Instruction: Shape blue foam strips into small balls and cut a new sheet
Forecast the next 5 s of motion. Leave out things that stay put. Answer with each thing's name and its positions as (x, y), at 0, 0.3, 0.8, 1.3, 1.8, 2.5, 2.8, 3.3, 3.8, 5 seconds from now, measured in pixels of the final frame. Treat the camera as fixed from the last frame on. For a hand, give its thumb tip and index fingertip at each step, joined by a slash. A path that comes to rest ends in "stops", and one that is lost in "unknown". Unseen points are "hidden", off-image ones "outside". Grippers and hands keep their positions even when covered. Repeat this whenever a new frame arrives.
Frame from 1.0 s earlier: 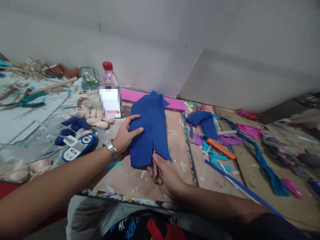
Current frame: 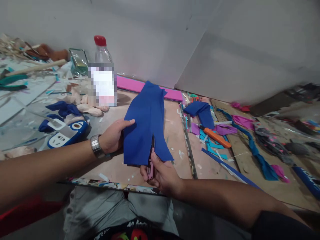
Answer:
left hand: (138, 122)/(143, 121) (139, 122)/(142, 122) (141, 127)/(144, 128) (141, 127)/(143, 128) (141, 127)/(143, 128) (141, 126)/(143, 127) (140, 126)/(143, 127) (140, 126)/(143, 127) (141, 128)/(143, 129) (143, 130)/(143, 133)

